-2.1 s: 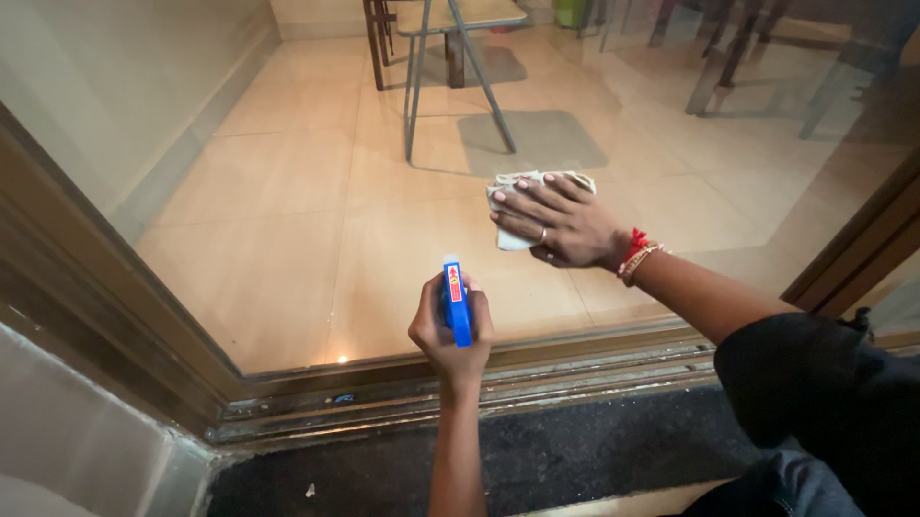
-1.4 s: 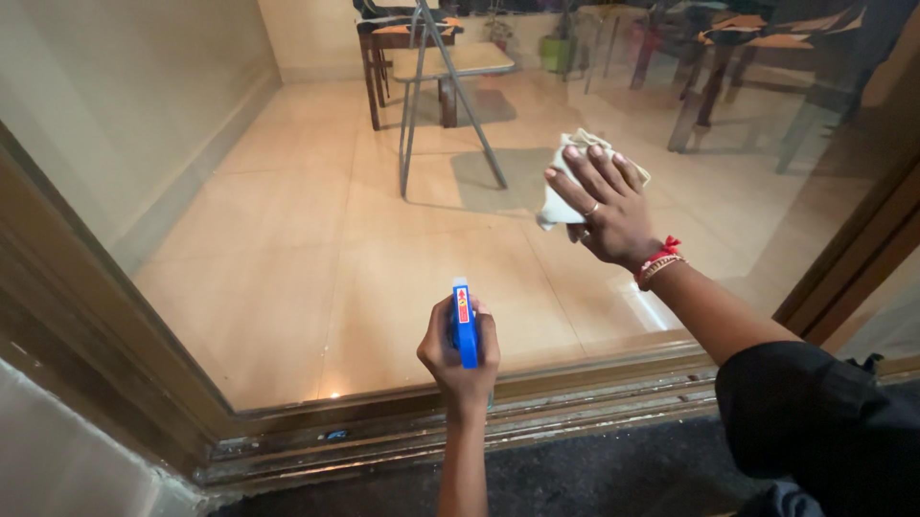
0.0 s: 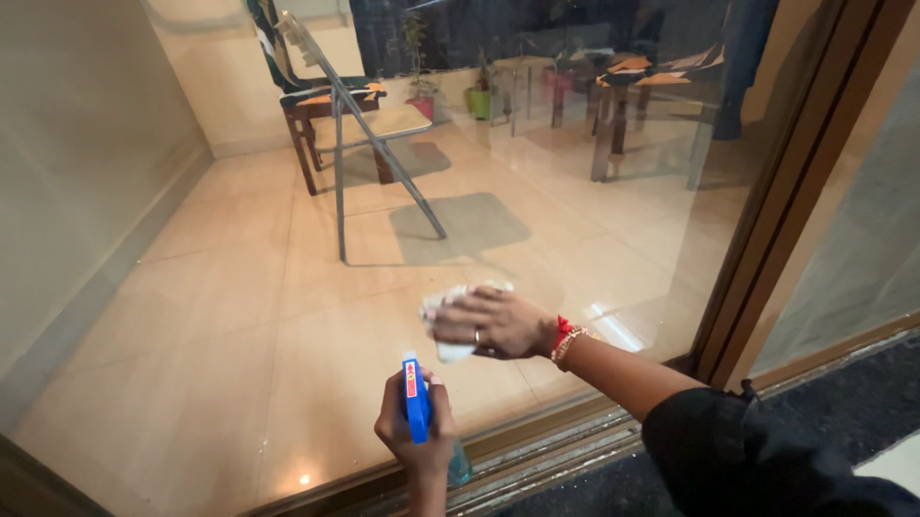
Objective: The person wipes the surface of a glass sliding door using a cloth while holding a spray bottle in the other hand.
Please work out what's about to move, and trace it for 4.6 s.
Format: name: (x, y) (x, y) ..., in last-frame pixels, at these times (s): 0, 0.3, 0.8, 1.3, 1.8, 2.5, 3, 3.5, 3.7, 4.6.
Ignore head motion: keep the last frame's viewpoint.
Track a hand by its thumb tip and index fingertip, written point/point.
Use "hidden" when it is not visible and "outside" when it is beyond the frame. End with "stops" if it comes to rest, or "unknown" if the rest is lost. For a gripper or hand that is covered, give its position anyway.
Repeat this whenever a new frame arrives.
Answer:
blue spray bottle: (417, 402) (416, 402) (409, 406) (403, 405) (404, 406) (411, 407) (421, 406) (410, 402) (412, 399) (397, 408)
white cloth: (460, 317) (491, 225) (438, 290) (433, 262) (468, 218) (455, 250) stops
left hand: (431, 380)/(427, 375) (426, 379)/(420, 374) (421, 381)/(414, 376) (416, 383)/(409, 376) (417, 384)/(408, 375) (422, 384)/(412, 375) (427, 385)/(417, 375) (422, 379)/(415, 372) (421, 378)/(414, 370) (409, 386)/(400, 379)
right hand: (473, 349)/(438, 328) (488, 271)/(462, 223) (458, 310)/(419, 314) (432, 299)/(399, 266) (450, 257)/(438, 214) (440, 280)/(420, 246) (436, 277)/(418, 242) (440, 280)/(421, 243) (441, 276)/(421, 242) (439, 282)/(418, 249)

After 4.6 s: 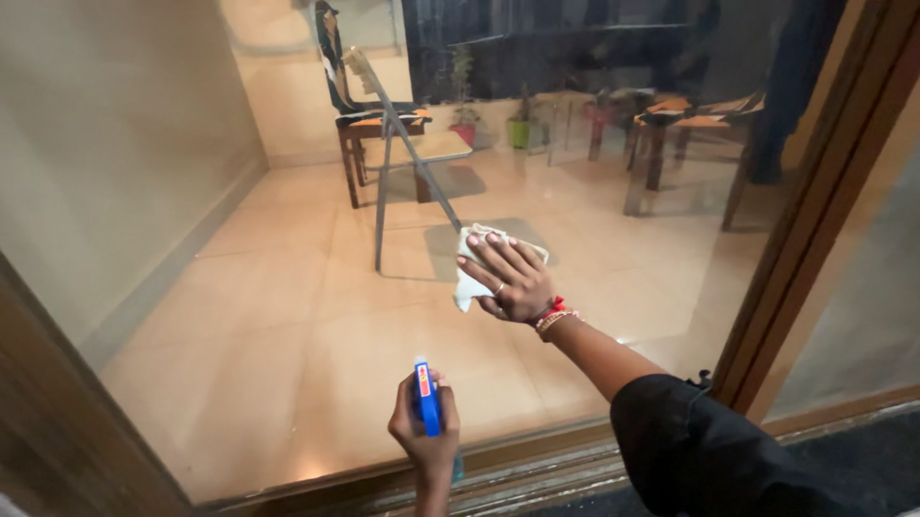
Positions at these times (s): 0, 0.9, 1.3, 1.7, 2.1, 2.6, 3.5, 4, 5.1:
blue spray bottle: (427, 401) (430, 394) (424, 386) (418, 383) (417, 394) (416, 403) (418, 406) (421, 410) (441, 417)
white cloth: (493, 263) (498, 259) (486, 258) (485, 296) (499, 301) (503, 312) (506, 280) (518, 254) (516, 282)
left hand: (440, 382)/(432, 374) (439, 376)/(432, 369) (435, 369)/(424, 358) (434, 371)/(426, 362) (430, 385)/(423, 375) (427, 384)/(420, 377) (428, 388)/(424, 379) (430, 393)/(426, 383) (465, 394)/(454, 396)
right hand: (477, 290)/(461, 257) (486, 282)/(467, 251) (478, 278)/(457, 247) (479, 330)/(453, 295) (501, 338)/(476, 304) (499, 343)/(475, 314) (494, 310)/(477, 278) (506, 282)/(492, 249) (509, 305)/(490, 279)

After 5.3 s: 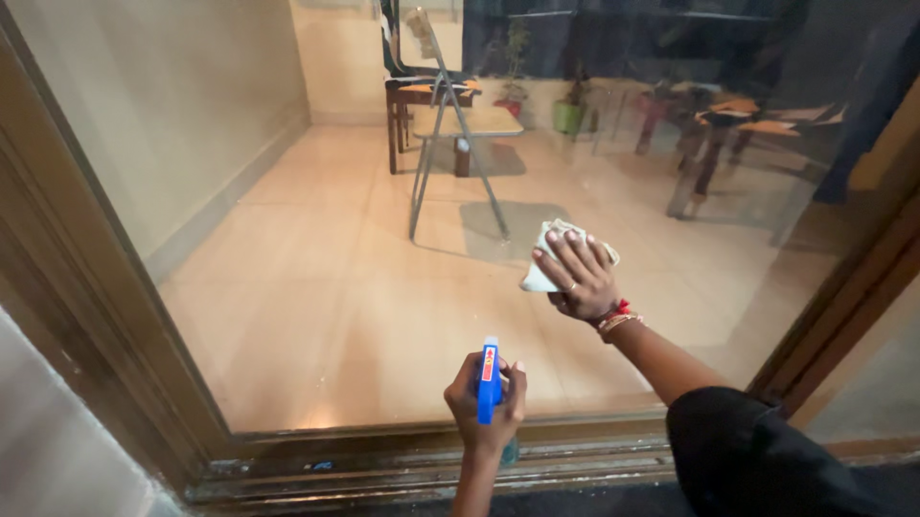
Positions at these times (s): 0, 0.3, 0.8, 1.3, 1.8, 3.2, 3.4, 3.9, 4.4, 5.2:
blue spray bottle: (489, 383) (484, 376) (458, 374) (458, 384) (465, 382) (470, 381) (464, 383) (465, 380) stops
white cloth: (566, 256) (562, 256) (504, 316) (508, 260) (620, 168) (572, 213) (523, 264) (541, 240) (519, 281) (545, 249)
left hand: (516, 364)/(504, 366) (507, 358)/(499, 355) (471, 355)/(462, 348) (472, 368)/(463, 356) (479, 369)/(472, 357) (482, 369)/(475, 355) (478, 366)/(471, 355) (478, 366)/(474, 355) (479, 364)/(472, 351) (483, 367)/(479, 355)
right hand: (555, 281)/(539, 253) (551, 284)/(536, 253) (517, 331)/(487, 334) (506, 296)/(478, 272) (597, 199)/(596, 161) (559, 250)/(544, 208) (518, 290)/(490, 272) (531, 273)/(515, 234) (514, 306)/(491, 280) (531, 284)/(523, 243)

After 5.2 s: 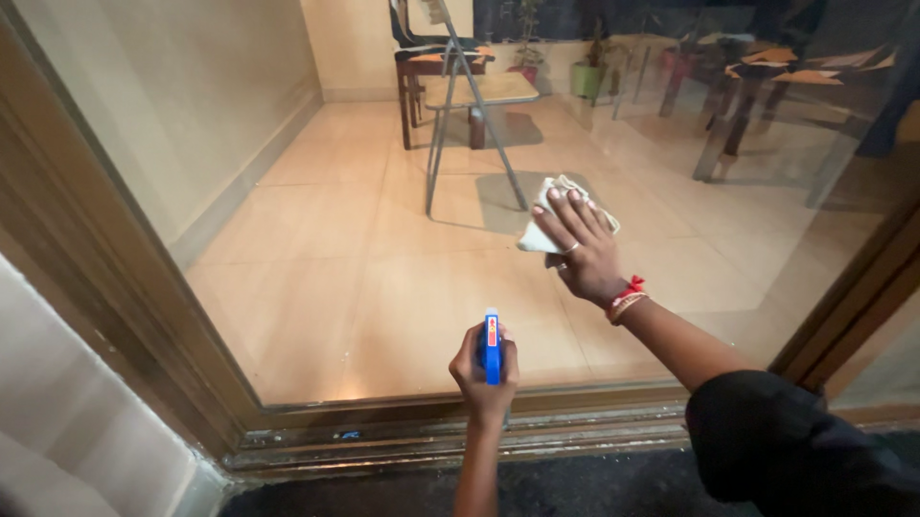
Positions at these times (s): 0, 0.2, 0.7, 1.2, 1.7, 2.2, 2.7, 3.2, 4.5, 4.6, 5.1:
white cloth: (563, 215) (556, 240) (549, 274) (561, 244) (588, 213) (559, 267) (584, 275) (567, 210) (543, 253) (596, 187) (669, 154)
right hand: (550, 252)/(540, 210) (546, 275)/(529, 235) (544, 304)/(522, 272) (553, 273)/(536, 240) (566, 251)/(569, 203) (564, 289)/(534, 268) (590, 296)/(555, 271) (562, 236)/(535, 204) (548, 271)/(521, 254) (589, 217)/(575, 190) (647, 141)/(701, 116)

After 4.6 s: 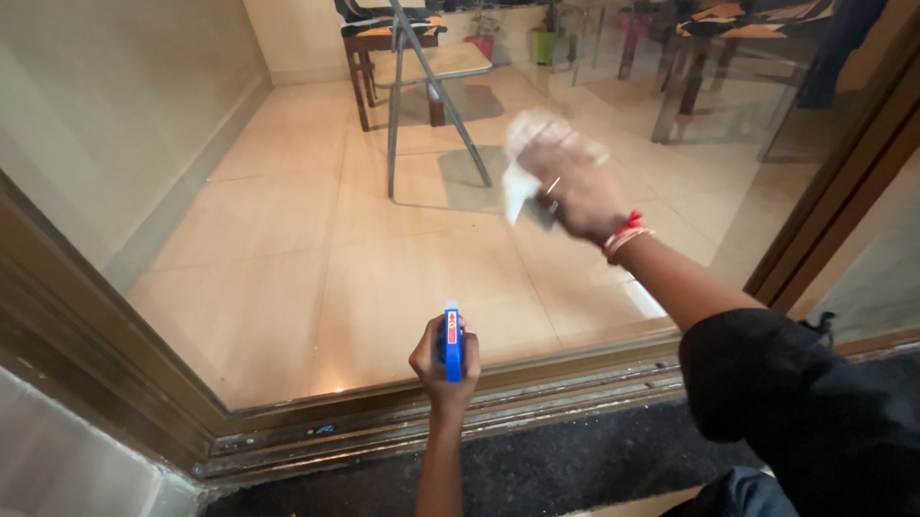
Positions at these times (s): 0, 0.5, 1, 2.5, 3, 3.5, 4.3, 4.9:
blue spray bottle: (453, 345) (449, 345) (461, 348) (455, 343) (451, 344) (444, 346) (439, 347) (434, 349)
white cloth: (545, 159) (613, 121) (533, 210) (576, 177) (576, 202) (555, 233) (521, 110) (527, 168)
left hand: (465, 329)/(458, 319) (465, 326)/(460, 319) (475, 344)/(473, 322) (470, 335)/(466, 316) (476, 326)/(465, 321) (461, 325)/(454, 319) (449, 331)/(447, 319) (446, 331)/(443, 322)
right hand: (540, 191)/(523, 164) (590, 108)/(641, 78) (528, 241)/(501, 211) (546, 197)/(564, 153) (544, 222)/(574, 178) (526, 254)/(547, 212) (505, 162)/(498, 98) (511, 211)/(501, 160)

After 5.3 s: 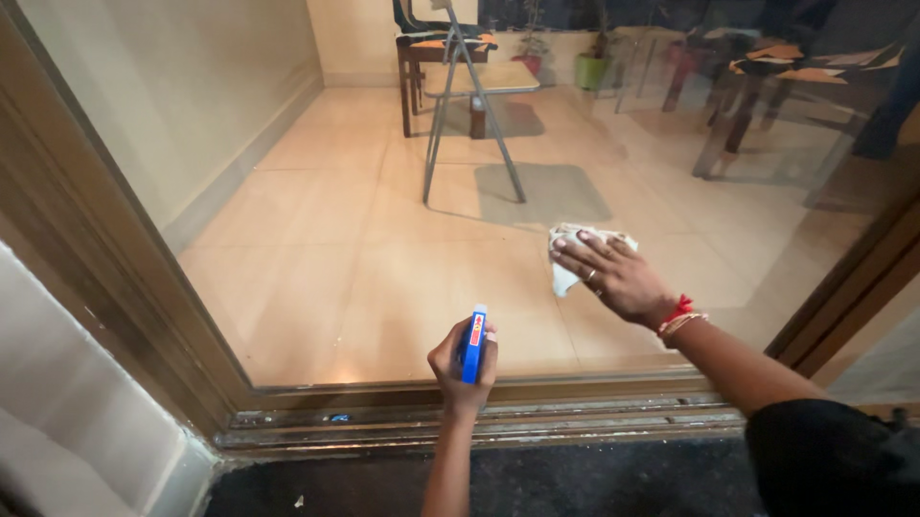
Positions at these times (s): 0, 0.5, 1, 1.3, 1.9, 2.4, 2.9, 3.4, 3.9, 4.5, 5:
blue spray bottle: (474, 348) (489, 349) (520, 358) (559, 366) (596, 305) (596, 311) (610, 304) (613, 303) (610, 309) (605, 318) (603, 323)
white cloth: (586, 254) (632, 194) (672, 185) (697, 165) (700, 183) (704, 165) (715, 141) (665, 174) (706, 197) (605, 158) (665, 101)
left hand: (487, 332)/(487, 323) (503, 336)/(502, 325) (537, 346)/(539, 338) (579, 350)/(583, 337) (630, 281)/(615, 279) (627, 291)/(614, 294) (643, 286)/(632, 290) (651, 281)/(632, 287) (645, 281)/(630, 296) (634, 294)/(621, 296) (630, 304)/(621, 303)
right hand: (586, 283)/(558, 252) (617, 226)/(617, 180) (656, 220)/(634, 182) (675, 204)/(667, 158) (665, 216)/(675, 169) (667, 205)/(681, 150) (681, 178)/(699, 122) (633, 218)/(633, 169) (680, 231)/(683, 188) (576, 202)/(577, 151) (626, 149)/(632, 89)

